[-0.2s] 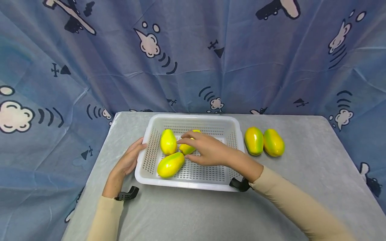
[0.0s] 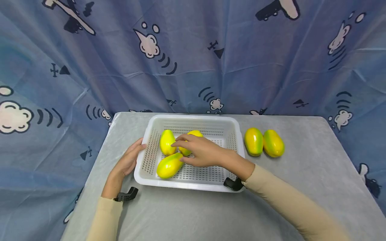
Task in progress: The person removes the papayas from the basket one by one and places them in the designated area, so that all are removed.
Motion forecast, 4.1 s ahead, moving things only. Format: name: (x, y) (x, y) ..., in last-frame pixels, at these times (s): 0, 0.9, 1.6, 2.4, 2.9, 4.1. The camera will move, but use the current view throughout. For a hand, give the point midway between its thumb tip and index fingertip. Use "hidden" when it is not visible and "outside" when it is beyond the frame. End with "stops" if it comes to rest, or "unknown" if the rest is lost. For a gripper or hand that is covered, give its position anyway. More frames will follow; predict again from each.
yellow-green papaya: (170, 165) (169, 166) (168, 170) (175, 164) (182, 163) (196, 156)
right hand: (182, 154) (175, 166) (173, 168) (179, 164) (186, 163) (200, 156)

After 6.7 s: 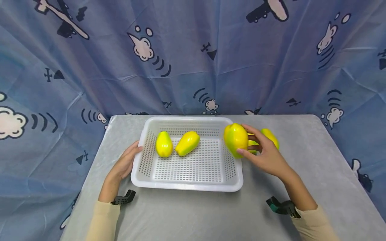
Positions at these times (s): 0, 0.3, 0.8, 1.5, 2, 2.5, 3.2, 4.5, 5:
yellow-green papaya: (236, 141) (241, 139) (251, 137) (267, 133) (272, 132) (277, 133) (285, 134) (287, 138) (286, 140)
right hand: (245, 138) (251, 137) (261, 133) (277, 129) (282, 128) (287, 128) (294, 129) (297, 133) (296, 135)

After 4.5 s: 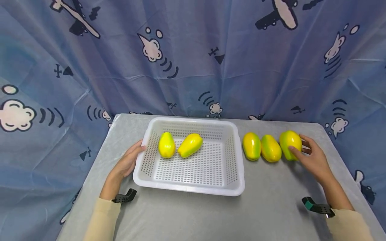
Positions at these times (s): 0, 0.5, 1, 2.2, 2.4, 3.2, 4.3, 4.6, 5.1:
right hand: (301, 140) (299, 142) (298, 142) (298, 140) (295, 139) (281, 141) (253, 141) (241, 140) (226, 145)

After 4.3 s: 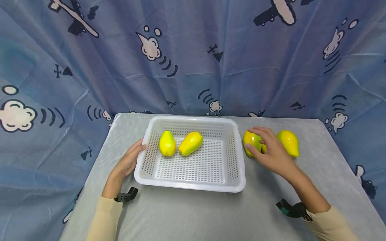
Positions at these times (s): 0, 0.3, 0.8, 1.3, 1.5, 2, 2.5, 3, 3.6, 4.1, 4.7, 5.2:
right hand: (253, 138) (241, 137) (226, 142) (218, 141) (214, 141) (204, 142) (198, 142) (194, 147) stops

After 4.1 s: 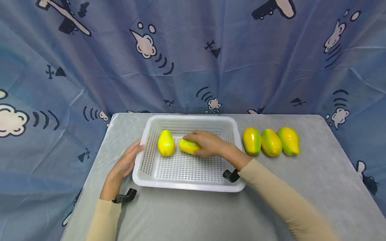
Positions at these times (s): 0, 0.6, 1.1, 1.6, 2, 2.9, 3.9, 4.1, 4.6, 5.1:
yellow-green papaya: (192, 147) (192, 147) (193, 147) (195, 145) (200, 145) (212, 143) (235, 143) (240, 144) (251, 147) (259, 153)
right hand: (195, 145) (194, 146) (195, 146) (197, 144) (202, 144) (217, 141) (243, 140) (249, 141) (260, 145) (269, 151)

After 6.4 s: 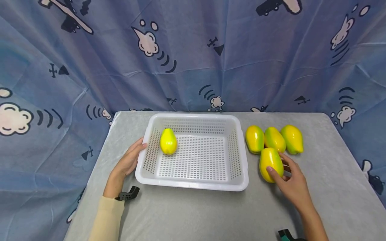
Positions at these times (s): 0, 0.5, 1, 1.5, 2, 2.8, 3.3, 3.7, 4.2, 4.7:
right hand: (279, 159) (279, 161) (278, 161) (278, 161) (282, 159) (278, 153) (265, 147) (256, 143) (239, 140) (223, 133)

